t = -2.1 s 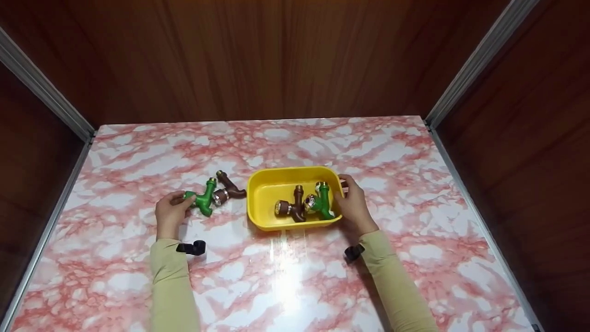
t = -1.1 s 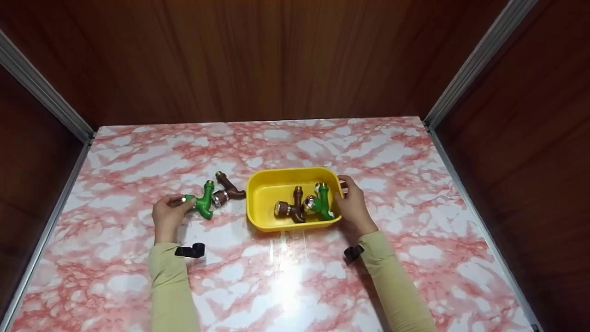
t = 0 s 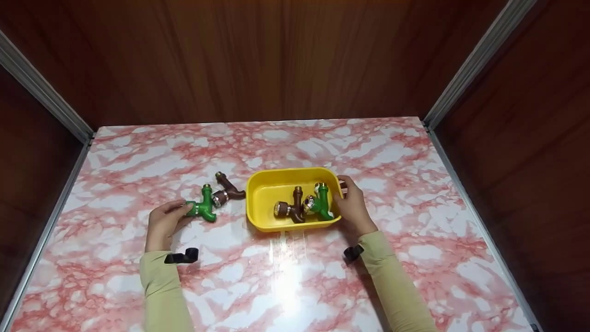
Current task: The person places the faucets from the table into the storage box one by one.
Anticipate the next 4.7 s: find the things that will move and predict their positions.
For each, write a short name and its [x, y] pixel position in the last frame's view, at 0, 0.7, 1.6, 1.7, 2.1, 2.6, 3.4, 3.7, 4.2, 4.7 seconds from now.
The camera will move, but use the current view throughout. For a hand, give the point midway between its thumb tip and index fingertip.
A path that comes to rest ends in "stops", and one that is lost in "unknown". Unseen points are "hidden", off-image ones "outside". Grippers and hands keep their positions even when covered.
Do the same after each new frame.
green faucet: [203, 207] [203, 211] [200, 210] [200, 210] [201, 206] [206, 204] [217, 201] [220, 201] [230, 199] [240, 197]
left hand: [196, 200] [196, 202] [192, 201] [191, 201] [192, 200] [197, 198] [208, 195] [211, 195] [221, 192] [231, 190]

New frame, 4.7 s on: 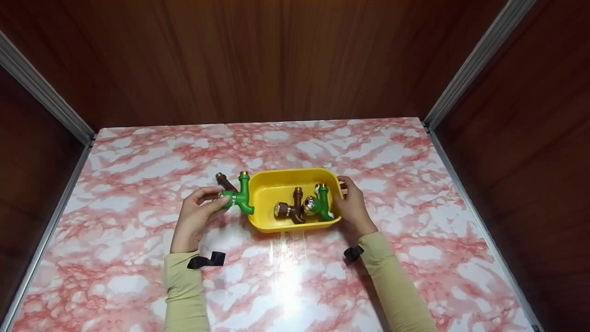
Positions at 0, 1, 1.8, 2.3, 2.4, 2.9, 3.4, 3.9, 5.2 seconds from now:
green faucet: [240, 198] [255, 198] [266, 199] [273, 200] [276, 200] [281, 200] [288, 204] [292, 206] [293, 207]
left hand: [231, 191] [246, 190] [257, 190] [264, 191] [267, 192] [273, 193] [279, 195] [286, 198] [289, 199]

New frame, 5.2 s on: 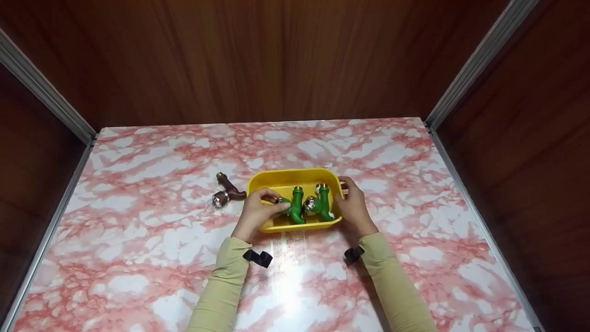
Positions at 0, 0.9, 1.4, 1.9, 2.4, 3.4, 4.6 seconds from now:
left hand: [289, 199] [289, 201] [288, 201] [284, 200] [281, 197] [277, 192] [267, 187]

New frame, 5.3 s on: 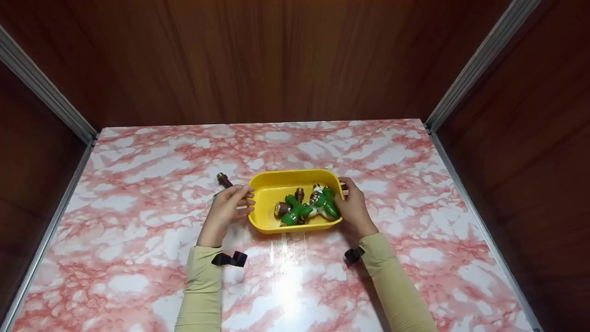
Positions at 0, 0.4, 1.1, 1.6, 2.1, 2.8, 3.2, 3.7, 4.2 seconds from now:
left hand: [256, 185] [250, 185] [241, 186] [233, 188] [225, 189] [216, 189] stops

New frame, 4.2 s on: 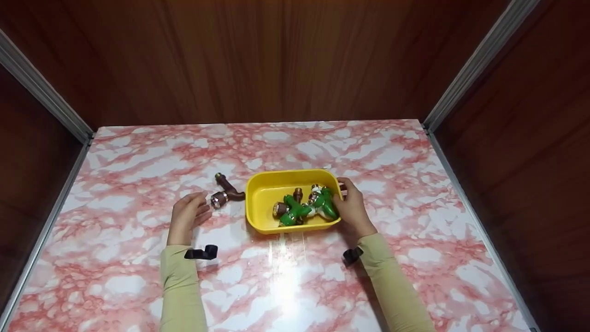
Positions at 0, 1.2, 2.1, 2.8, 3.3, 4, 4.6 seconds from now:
left hand: [211, 191] [221, 190] stops

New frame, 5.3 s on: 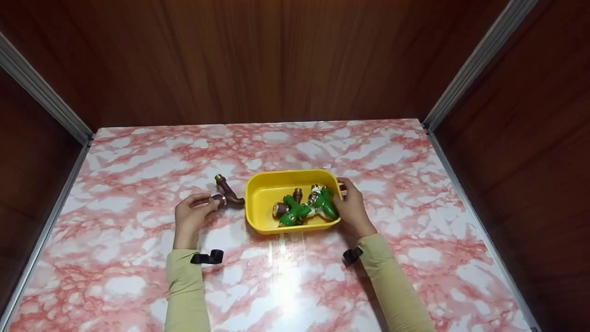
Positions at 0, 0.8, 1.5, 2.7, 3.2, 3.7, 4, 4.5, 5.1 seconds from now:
brown faucet: [228, 195] [225, 193] [225, 188] [236, 187] [242, 188] [250, 189] [258, 192] [265, 194] [272, 196]
left hand: [221, 196] [218, 194] [214, 190] [225, 187] [230, 187] [239, 188] [247, 189] [254, 191] [262, 193]

